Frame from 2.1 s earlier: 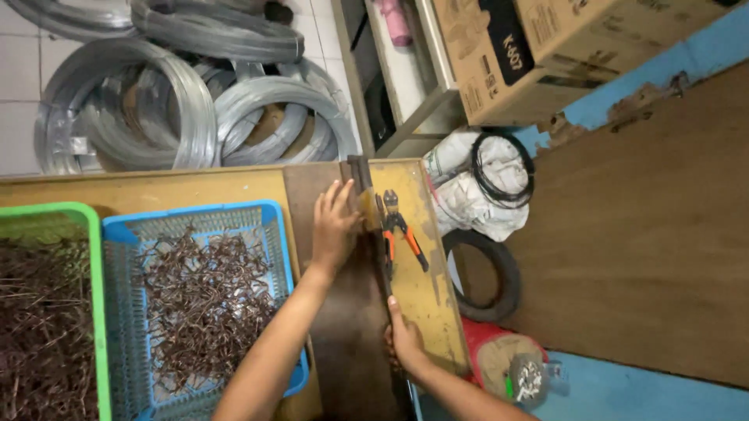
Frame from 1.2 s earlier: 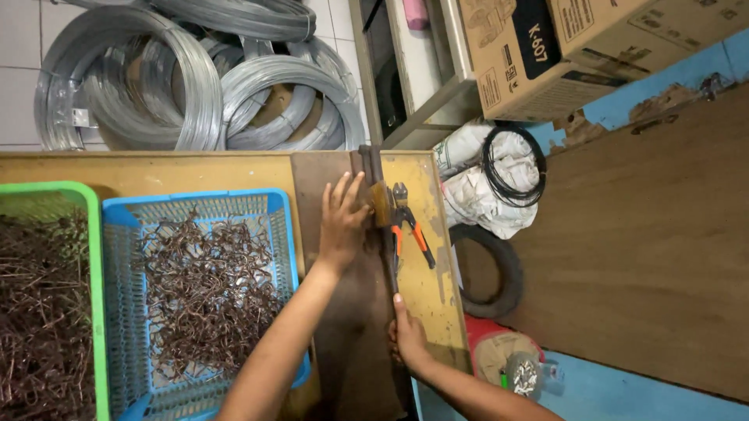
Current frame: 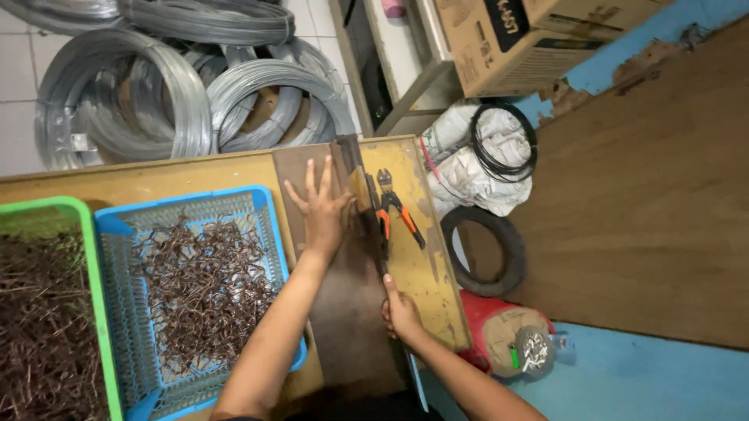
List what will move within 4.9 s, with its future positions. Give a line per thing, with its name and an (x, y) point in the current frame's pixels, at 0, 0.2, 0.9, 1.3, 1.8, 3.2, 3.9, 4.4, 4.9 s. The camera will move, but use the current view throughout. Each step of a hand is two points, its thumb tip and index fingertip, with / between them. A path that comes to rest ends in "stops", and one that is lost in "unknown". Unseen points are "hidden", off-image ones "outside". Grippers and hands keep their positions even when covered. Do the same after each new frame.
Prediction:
long metal press lever with chrome handle: (384, 272) (386, 272) (388, 289) (391, 293) (400, 292) (409, 295) (392, 292) (382, 295) (382, 295)
short copper wire piece: hidden hidden hidden hidden (356, 210) (360, 216) (346, 247) (352, 256) (257, 252)
left hand: (354, 198)/(356, 202) (356, 201)/(353, 199) (353, 204)/(350, 201) (351, 204)/(350, 201) (353, 207)/(352, 204) (355, 222)/(356, 219) (340, 252)/(340, 248) (343, 255)/(346, 253) (246, 272)/(245, 265)
right hand: (388, 274)/(388, 314) (387, 276)/(385, 317) (383, 303)/(396, 295) (381, 306)/(397, 302) (389, 297)/(407, 302) (390, 291)/(410, 300) (383, 296)/(398, 281) (365, 271)/(380, 238) (264, 237)/(259, 232)

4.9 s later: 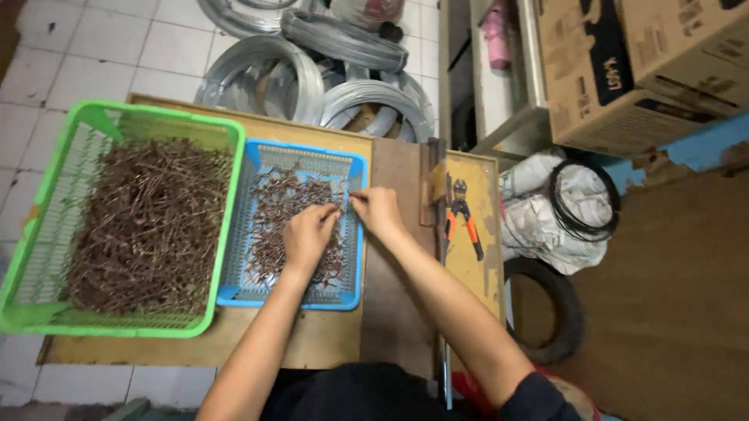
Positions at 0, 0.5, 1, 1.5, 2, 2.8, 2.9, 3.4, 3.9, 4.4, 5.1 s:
long metal press lever with chrome handle: (444, 281) (444, 281) (444, 281) (444, 281) (444, 281) (444, 281) (444, 281) (444, 281) (448, 274) (458, 273) (475, 268)
short copper wire piece: hidden hidden hidden hidden hidden (213, 212) (231, 203) (367, 196) (416, 188) (420, 192) (421, 195)
left hand: (336, 213)/(336, 208) (331, 212)/(329, 212) (330, 218)/(329, 212) (217, 231)/(215, 224) (186, 254)/(179, 240) (198, 230)/(194, 221) (214, 219)/(213, 210) (356, 200)/(356, 195) (405, 188)/(404, 186) (407, 192)/(406, 190) (409, 197)/(408, 195)
right hand: (352, 199)/(349, 194) (349, 189)/(350, 196) (343, 192)/(348, 200) (275, 179)/(277, 175) (195, 231)/(197, 222) (228, 198)/(229, 198) (252, 192)/(252, 191) (384, 194)/(381, 192) (446, 281)/(448, 291) (447, 282)/(446, 288) (466, 267)/(460, 277)

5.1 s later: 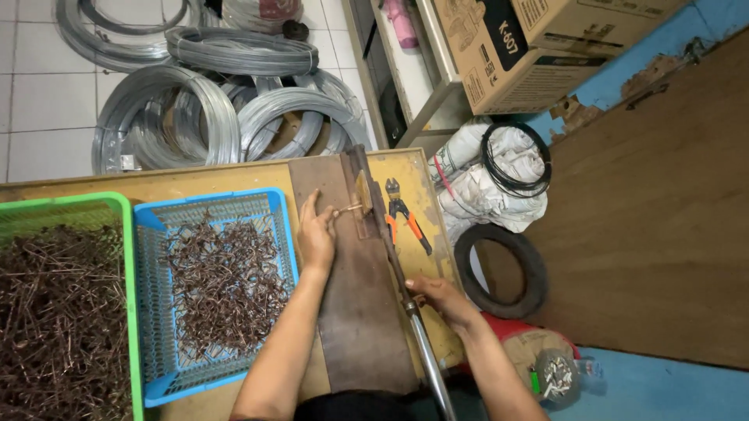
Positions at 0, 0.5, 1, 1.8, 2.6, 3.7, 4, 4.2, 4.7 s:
long metal press lever with chrome handle: (405, 288) (403, 287) (394, 283) (395, 287) (389, 278) (386, 255) (382, 251) (380, 250) (379, 256)
left hand: (336, 214)/(335, 212) (349, 205)/(349, 206) (357, 202)/(357, 201) stops
right hand: (405, 278)/(403, 287) (406, 283)/(406, 293) (394, 286)/(400, 298) (398, 269)/(385, 294) (393, 253)/(387, 295) (394, 266)/(394, 304) (392, 262)/(392, 299) (391, 260)/(390, 300) (392, 267)/(386, 302)

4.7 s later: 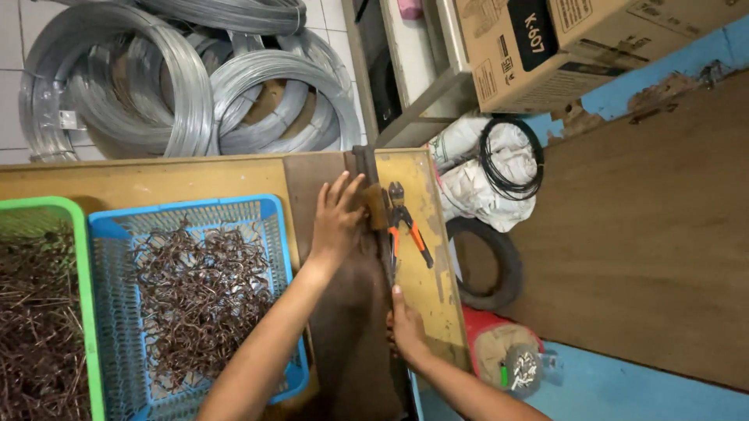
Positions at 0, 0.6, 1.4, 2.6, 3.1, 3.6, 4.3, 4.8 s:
long metal press lever with chrome handle: (392, 283) (391, 284) (391, 284) (395, 287) (394, 297) (403, 309) (422, 310) (427, 310)
right hand: (400, 288)/(390, 325) (399, 287)/(392, 324) (399, 283)/(397, 321) (398, 285)/(392, 326) (385, 307)/(398, 306) (393, 308)/(409, 310) (407, 305)/(422, 307) (408, 303)/(423, 307)

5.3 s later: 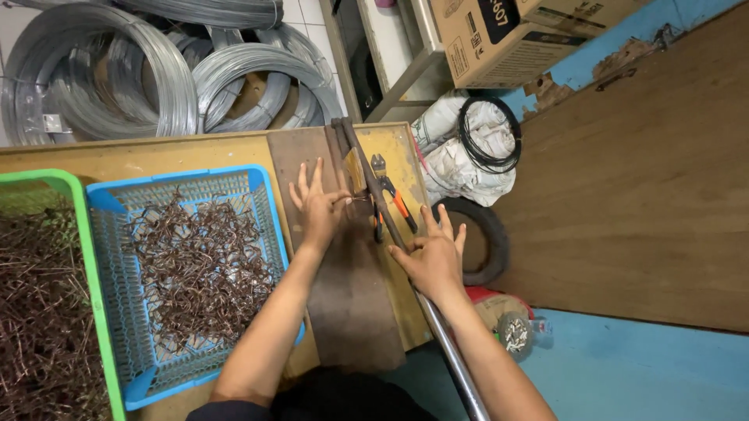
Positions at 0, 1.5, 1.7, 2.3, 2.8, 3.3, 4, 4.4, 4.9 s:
long metal press lever with chrome handle: (406, 255) (373, 270) stops
short copper wire piece: (358, 198) (335, 246) (284, 242) (216, 208) hidden hidden hidden hidden hidden
short copper wire piece: hidden hidden hidden hidden hidden hidden hidden (21, 299) (71, 314)
left hand: (351, 201)/(352, 197) (329, 251)/(328, 244) (278, 249)/(279, 243) (204, 229)/(207, 227) (188, 250)/(185, 238) (55, 367)/(14, 354) (24, 369)/outside (27, 344)/outside (38, 320)/(39, 307)
right hand: (390, 252)/(404, 258) (342, 240)/(342, 224) (291, 228)/(289, 214) (227, 195)/(228, 192) (172, 191)/(181, 186) (47, 320)/(29, 317) (17, 295)/(2, 288) outside/(11, 254) (74, 305)/(79, 303)

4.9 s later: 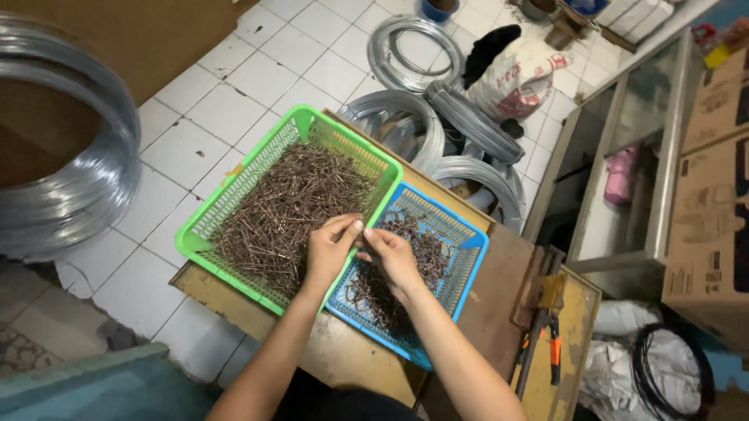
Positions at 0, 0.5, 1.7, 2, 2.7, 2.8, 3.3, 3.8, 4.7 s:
long metal press lever with chrome handle: (523, 372) (523, 372) (523, 372) (541, 390) (551, 393) (560, 392) (569, 391) (566, 391) (546, 386)
short copper wire piece: (362, 233) (437, 269) (524, 287) (527, 292) (520, 292) (520, 293) (521, 294) (533, 296) hidden
left hand: (359, 223)/(359, 218) (430, 276)/(435, 274) (511, 283)/(513, 280) (519, 285)/(519, 283) (511, 286)/(509, 283) (511, 285)/(510, 283) (510, 287)/(510, 286) (526, 294)/(526, 292) (531, 290)/(531, 290)
right hand: (365, 230)/(359, 231) (444, 258)/(440, 263) (570, 328)/(568, 331) (527, 373)/(512, 382) (529, 387)/(537, 389) (537, 388)/(544, 388) (542, 388)/(549, 388) (539, 389)/(546, 392) (516, 384)/(523, 388)

